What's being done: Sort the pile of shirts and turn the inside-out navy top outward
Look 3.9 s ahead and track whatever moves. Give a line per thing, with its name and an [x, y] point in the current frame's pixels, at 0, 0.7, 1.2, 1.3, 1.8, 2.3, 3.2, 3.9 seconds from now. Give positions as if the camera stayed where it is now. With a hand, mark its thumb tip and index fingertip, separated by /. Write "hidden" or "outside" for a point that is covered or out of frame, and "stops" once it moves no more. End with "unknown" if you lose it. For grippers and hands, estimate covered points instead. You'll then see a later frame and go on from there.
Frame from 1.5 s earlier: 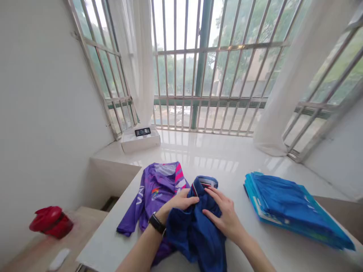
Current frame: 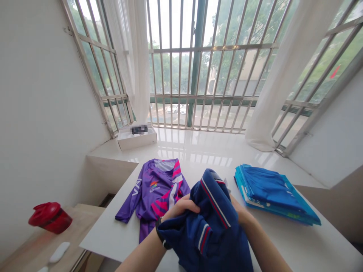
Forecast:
navy polo shirt with striped trim: [209, 230] hidden hidden hidden [193, 238] [192, 226] [191, 216] [191, 216]
blue gradient jersey: [269, 189] [269, 189] [269, 189] [269, 189] [269, 189] [264, 183] [196, 181] [198, 184]
left hand: [198, 213]/[205, 204] [197, 238]/[200, 231] [186, 167]/[189, 157] [218, 207]/[209, 169] [177, 140]/[171, 129] [190, 188]/[191, 178] [189, 175]/[192, 177] [194, 184]/[197, 182]
right hand: [212, 204]/[205, 191] [266, 178]/[258, 170] [237, 167]/[232, 166] [224, 164]/[219, 164] [225, 157]/[213, 155] [260, 188]/[262, 184] [204, 184]/[204, 187] [208, 184]/[210, 192]

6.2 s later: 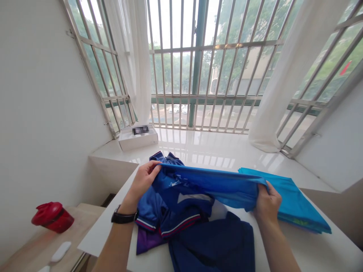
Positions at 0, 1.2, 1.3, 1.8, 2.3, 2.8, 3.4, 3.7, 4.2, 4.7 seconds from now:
blue gradient jersey: [201, 186] [195, 185] [191, 185] [189, 187] [163, 181] stops
teal shirt with white lettering: [289, 199] [289, 199] [289, 199] [276, 193] [210, 197] [206, 196] [214, 193] [216, 190] [210, 199] [212, 199]
left hand: [162, 168]/[163, 167] [168, 168]/[168, 173] [155, 160]/[154, 170] [183, 182]/[178, 189] [215, 203]/[216, 187] [206, 190]/[197, 180] [197, 185]/[197, 173] [198, 182]/[191, 178] [198, 182]/[202, 186] [199, 184]/[197, 187]
right hand: [258, 180]/[255, 182] [250, 182]/[253, 186] [246, 184]/[253, 186] [258, 181]/[260, 184] [226, 188]/[214, 192] [207, 192]/[204, 190] [236, 179]/[235, 179] [245, 179]/[244, 179] [216, 189]/[215, 187] [223, 185]/[222, 188]

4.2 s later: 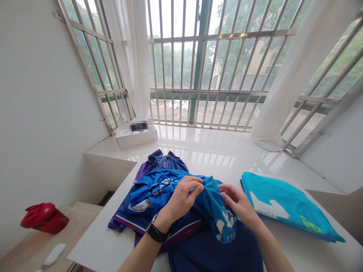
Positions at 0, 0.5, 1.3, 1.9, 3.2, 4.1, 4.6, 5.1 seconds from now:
teal shirt with white lettering: [217, 206] [219, 206] [218, 212] [219, 202] [195, 210] [168, 190] [156, 200] [156, 200]
turquoise shirt with green logo: [286, 206] [286, 206] [286, 206] [286, 206] [286, 206] [282, 203] [278, 217] [252, 232]
left hand: [203, 187]/[206, 191] [204, 189]/[201, 192] [206, 187]/[203, 193] [210, 140]/[203, 153] [198, 182]/[190, 155] [165, 171]/[169, 159] [228, 213]/[224, 182] [217, 193]/[214, 196]
right hand: [222, 193]/[220, 190] [229, 189]/[228, 191] [222, 194]/[220, 197] [216, 176]/[218, 171] [229, 155]/[205, 160] [276, 190]/[275, 193] [305, 177]/[299, 173] [277, 168]/[277, 167]

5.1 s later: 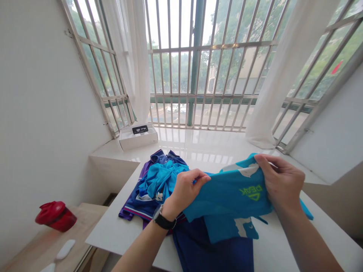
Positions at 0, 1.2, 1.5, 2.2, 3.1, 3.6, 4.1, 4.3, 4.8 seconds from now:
turquoise shirt with green logo: [233, 196] [234, 201] [231, 214] hidden [179, 214] [180, 223] stops
azure shirt with small emblem: [305, 210] [305, 210] [305, 210] [305, 210] [266, 189] [226, 178] [220, 184] [217, 187] [218, 198]
left hand: [210, 178]/[209, 181] [222, 189]/[214, 178] [191, 175]/[198, 171] [206, 183]/[206, 163] [206, 193]/[205, 184] [209, 179]/[214, 185] [199, 162]/[202, 165] [205, 163]/[212, 165] [208, 168]/[211, 177]
right hand: [254, 155]/[256, 155] [237, 167]/[233, 165] [239, 179]/[236, 176] [211, 159]/[204, 156] [269, 182]/[268, 184] [244, 169]/[237, 165] [254, 188]/[244, 186] [238, 198]/[232, 199] [219, 206]/[214, 192]

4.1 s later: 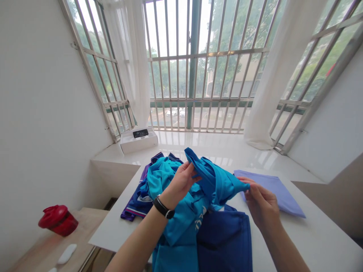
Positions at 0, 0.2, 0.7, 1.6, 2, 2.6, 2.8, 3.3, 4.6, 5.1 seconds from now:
azure shirt with small emblem: [216, 181] [211, 182] [214, 195] [225, 204] [223, 202] [216, 183] [211, 194] [215, 196] [206, 203] [209, 205]
lavender T-shirt: [275, 192] [275, 192] [275, 192] [275, 192] [275, 192] [275, 192] [275, 192] [275, 192] hidden [262, 194]
left hand: [197, 162]/[200, 165] [202, 162]/[209, 164] [205, 167]/[208, 176] [222, 195]/[216, 187] [206, 170]/[207, 177] [175, 150]/[178, 151] [177, 158]/[177, 158] [205, 171]/[203, 170] [203, 195]/[203, 186] [210, 199]/[210, 190]
right hand: [248, 185]/[239, 184] [235, 196]/[229, 197] [217, 205]/[213, 191] [226, 172]/[219, 169] [225, 182]/[227, 187] [259, 158]/[259, 153] [247, 167]/[249, 170] [251, 161]/[250, 160] unknown

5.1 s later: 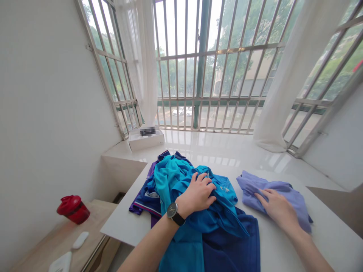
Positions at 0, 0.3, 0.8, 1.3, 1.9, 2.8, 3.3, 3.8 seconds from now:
lavender T-shirt: [272, 196] [272, 196] [264, 200] [237, 204] [222, 191] [239, 210] [223, 198] [221, 200]
left hand: [216, 198]/[217, 190] [217, 198]/[218, 191] [245, 204]/[240, 175] [224, 178]/[222, 185] [218, 156]/[216, 165] [239, 193]/[232, 181] [188, 148]/[186, 160] [191, 172]/[190, 160]
right hand: [255, 192]/[257, 190] [268, 187]/[265, 190] [296, 170]/[294, 183] [261, 165]/[258, 176] [205, 214]/[226, 182] [241, 175]/[240, 177] [249, 197]/[244, 200] [257, 209]/[245, 198]

